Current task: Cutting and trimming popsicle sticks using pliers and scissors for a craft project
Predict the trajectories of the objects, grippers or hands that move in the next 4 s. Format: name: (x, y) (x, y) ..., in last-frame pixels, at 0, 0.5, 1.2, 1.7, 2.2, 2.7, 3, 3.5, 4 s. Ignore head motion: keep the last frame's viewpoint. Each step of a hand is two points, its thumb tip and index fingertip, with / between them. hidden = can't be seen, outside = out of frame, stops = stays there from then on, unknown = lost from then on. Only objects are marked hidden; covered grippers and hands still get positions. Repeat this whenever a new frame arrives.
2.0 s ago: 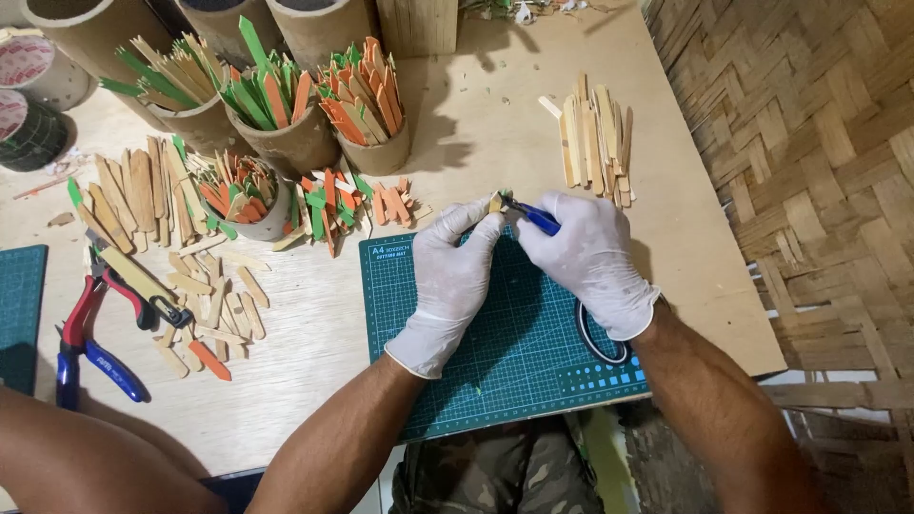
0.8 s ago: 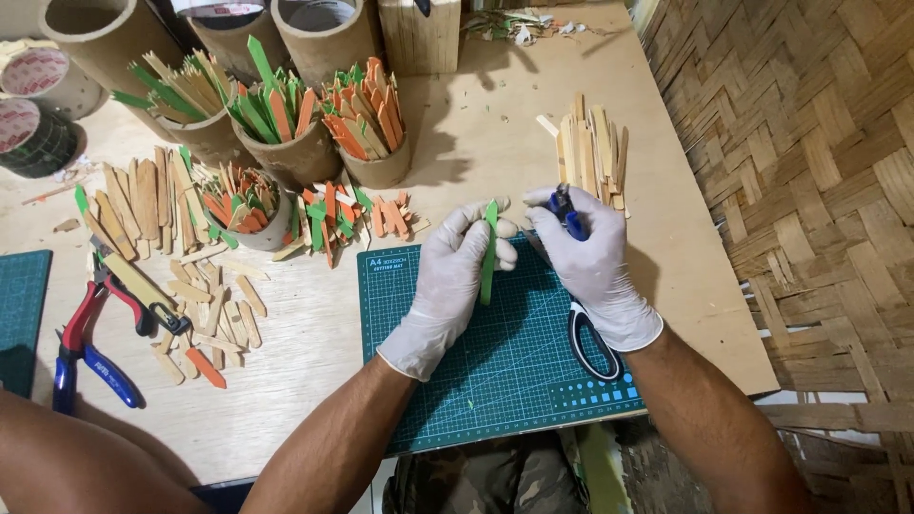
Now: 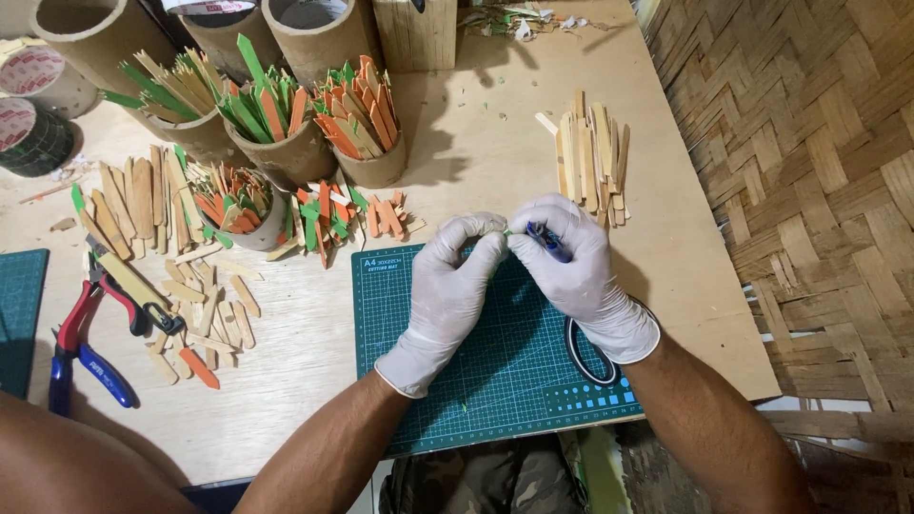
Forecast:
blue-handled flush cutters: (547, 240) (559, 244) (543, 224) (522, 219) (522, 225) (525, 221) (519, 223) (519, 228) (535, 217)
green and plain pointed popsicle stick: (506, 236) (509, 236) (491, 247) (481, 253) (487, 259) (481, 254) (483, 256) (491, 261) (479, 253)
left hand: (501, 234)/(501, 231) (516, 240)/(510, 226) (501, 237)/(505, 214) (495, 226)/(490, 199) (501, 234)/(494, 206) (496, 233)/(484, 200) (500, 233)/(485, 197) (505, 244)/(487, 206) (489, 237)/(481, 206)
right hand: (505, 236)/(511, 230) (512, 234)/(519, 230) (532, 223)/(532, 199) (526, 234)/(537, 182) (531, 234)/(535, 194) (518, 228)/(540, 174) (511, 234)/(537, 171) (518, 243)/(536, 177) (522, 227)/(550, 169)

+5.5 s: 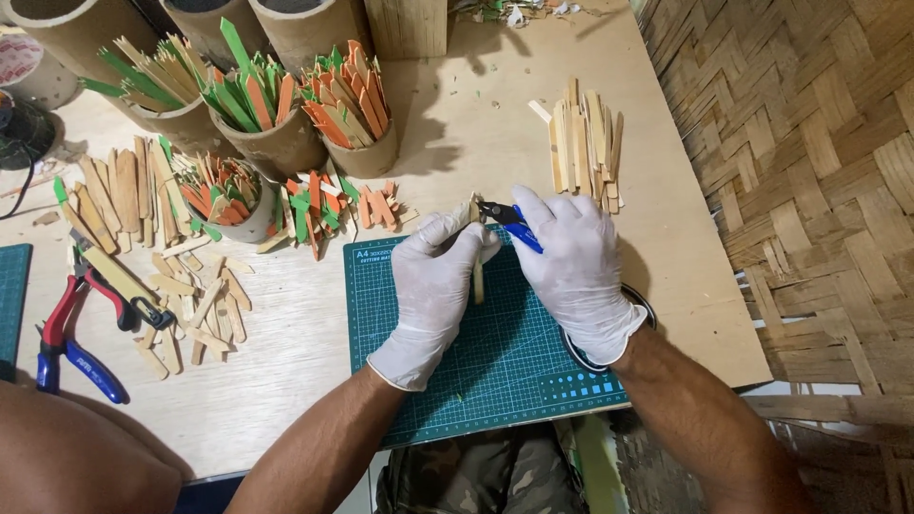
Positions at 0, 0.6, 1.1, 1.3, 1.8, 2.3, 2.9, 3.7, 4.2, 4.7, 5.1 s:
blue-handled flush cutters: (511, 221) (513, 229) (521, 225) (520, 216) (518, 216) (526, 221) (524, 220) (521, 222) (539, 241) (544, 265) (533, 263)
green and plain pointed popsicle stick: (477, 248) (472, 250) (472, 209) (467, 206) (476, 217) (479, 220) (480, 216) (478, 227) (492, 234) (500, 241) (489, 230)
left hand: (493, 237)/(480, 204) (482, 225)/(488, 204) (477, 222)/(479, 202) (471, 222)/(469, 198) (478, 230)/(481, 208) (482, 237)/(488, 216) (480, 232)/(488, 215) (480, 243)/(491, 224) (488, 247)/(502, 230) (499, 252)/(514, 235) (467, 230)/(493, 226)
right hand: (514, 231)/(516, 187) (485, 239)/(500, 272) (502, 239)/(505, 193) (509, 228)/(525, 168) (516, 223)/(520, 165) (520, 227)/(514, 194) (515, 234)/(513, 179) (524, 226)/(516, 184) (520, 260)/(506, 249) (530, 293)/(541, 324) (526, 284)/(504, 297)

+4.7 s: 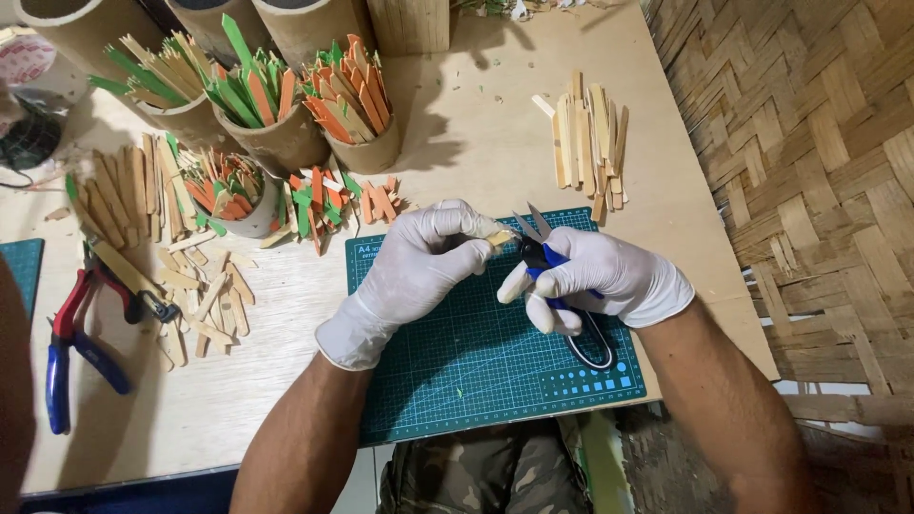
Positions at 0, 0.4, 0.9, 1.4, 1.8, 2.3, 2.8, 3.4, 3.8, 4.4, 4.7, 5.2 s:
blue-handled flush cutters: (541, 261) (532, 259) (530, 265) (519, 245) (523, 245) (526, 215) (522, 211) (554, 195) (568, 194) (537, 222) (550, 209) (557, 218)
green and plain pointed popsicle stick: (498, 237) (487, 226) (447, 211) (408, 196) (388, 169) (481, 203) (483, 212) (493, 212) (476, 204) (338, 167) (204, 61) hidden
left hand: (497, 248)/(512, 231) (465, 226)/(491, 222) (434, 202)/(457, 208) (419, 180)/(416, 160) (395, 183)/(397, 154) (487, 224)/(484, 192) (489, 233)/(487, 198) (488, 234)/(494, 208) (478, 221)/(479, 189) (326, 140)/(315, 131) (191, 47)/(179, 42) (390, 134)/(380, 98)
right hand: (527, 289)/(538, 320) (524, 280)/(502, 294) (540, 296)/(514, 307) (518, 241)/(473, 234) (516, 239)/(492, 249) (518, 226)/(519, 167) (530, 212)/(517, 165) (545, 186)/(543, 160) (547, 181)/(537, 189) (542, 194)/(490, 187) (552, 190)/(498, 180) (544, 240)/(492, 215)

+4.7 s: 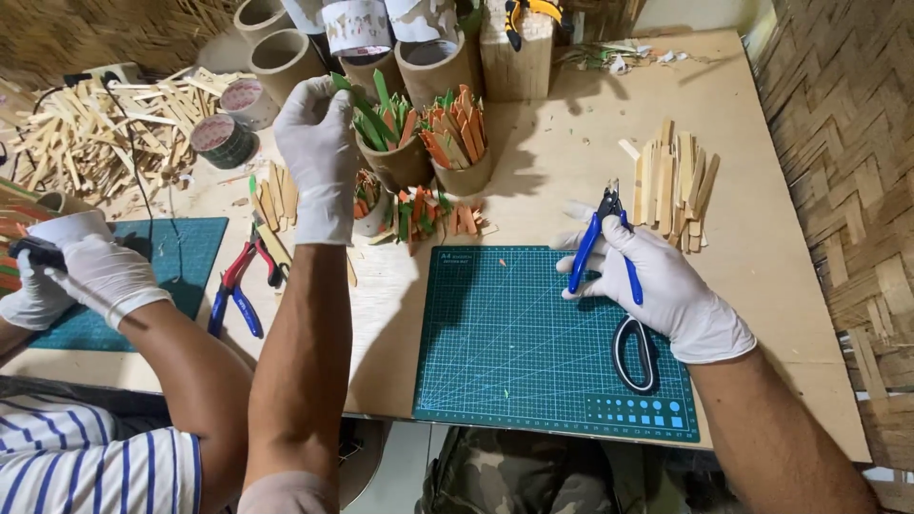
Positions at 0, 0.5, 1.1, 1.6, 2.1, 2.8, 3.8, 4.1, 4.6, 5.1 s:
blue-handled flush cutters: (607, 234) (609, 240) (578, 294) (798, 175) (759, 186) (757, 189) (710, 191) (624, 223) (602, 232) (708, 200)
plain popsicle stick: hidden hidden hidden hidden hidden hidden (659, 162) (556, 212) (544, 223) (524, 230)
left hand: (351, 91)/(345, 87) (475, 158)/(472, 130) (564, 220)/(560, 220) (560, 231)/(562, 228) (560, 227)/(566, 224) (591, 151)/(577, 157) (580, 259)/(583, 247) (561, 224)/(564, 194) (568, 227)/(547, 222) (531, 218)/(531, 216)
right hand: (609, 217)/(564, 205) (593, 257)/(551, 232) (577, 310)/(545, 321) (757, 170)/(751, 171) (721, 199)/(729, 189) (733, 193)/(733, 202) (675, 208)/(674, 195) (575, 249)/(573, 241) (566, 254)/(566, 256) (673, 215)/(678, 201)

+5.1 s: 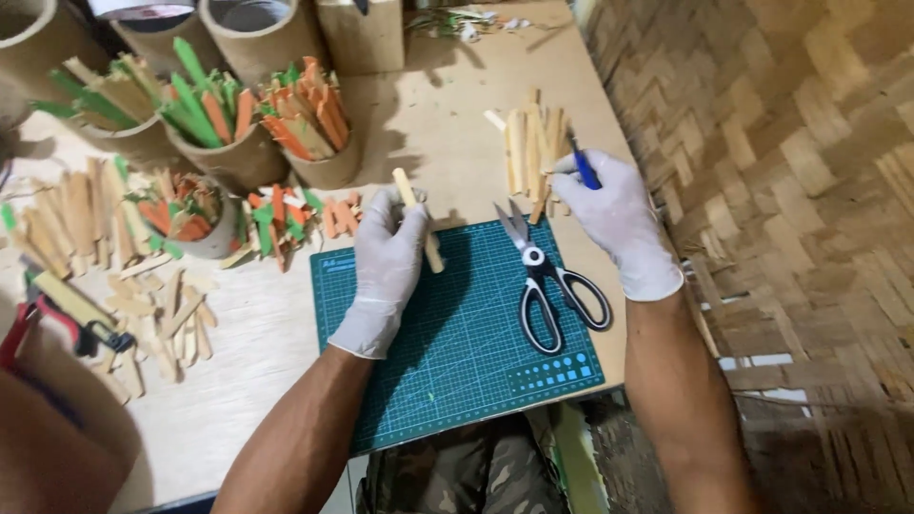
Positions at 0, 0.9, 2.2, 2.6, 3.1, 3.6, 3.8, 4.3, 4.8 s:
blue-handled flush cutters: (583, 164) (592, 145) (581, 120) (559, 148) (575, 134) (567, 128) (575, 114) (541, 165) (548, 170)
plain popsicle stick: (417, 220) (429, 224) (433, 222) (435, 224) (441, 227) stops
left hand: (423, 207)/(422, 204) (431, 212)/(436, 215) (439, 214)/(445, 213) (443, 217)/(449, 208) (451, 219)/(453, 214) (449, 215)/(450, 216) (449, 217)/(453, 217) (451, 222)/(456, 219) (455, 223)/(460, 217)
right hand: (556, 182)/(557, 168) (569, 167)/(578, 171) (560, 150)/(563, 139) (535, 170)/(548, 177) (563, 154)/(564, 156) (538, 156)/(545, 148) (552, 138)/(557, 138) (531, 197)/(541, 187) (548, 207)/(555, 191)

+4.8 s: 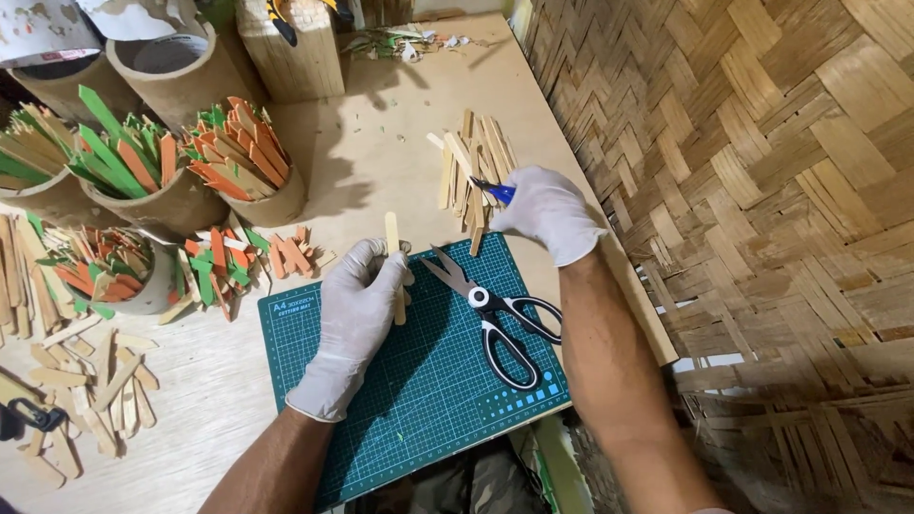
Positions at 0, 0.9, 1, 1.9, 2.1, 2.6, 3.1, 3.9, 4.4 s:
blue-handled flush cutters: (497, 191) (488, 187) (494, 181) (537, 150) (544, 147) (592, 141) (528, 164) (394, 210) (389, 212)
pile of plain popsicle sticks: (474, 171) (475, 170) (475, 170) (475, 170) (475, 170) (496, 170) (484, 159) stops
plain popsicle stick: (396, 267) (396, 268) (397, 268) (441, 194) hidden hidden hidden hidden hidden
plain popsicle stick: hidden hidden hidden hidden hidden (550, 168) (488, 209) (354, 226) (356, 243)
left hand: (404, 259)/(408, 252) (404, 263)/(411, 255) (404, 262)/(411, 255) (462, 202)/(436, 190) (453, 191)/(431, 145) (496, 216)/(471, 167) (489, 246)/(480, 239) (359, 234)/(348, 195) (357, 238)/(342, 197)
right hand: (500, 228)/(506, 210) (497, 213)/(497, 200) (501, 212)/(500, 201) (528, 182)/(523, 181) (537, 180)/(532, 181) (578, 181)/(566, 177) (513, 202)/(506, 189) (398, 226)/(392, 176) (400, 221)/(381, 162)

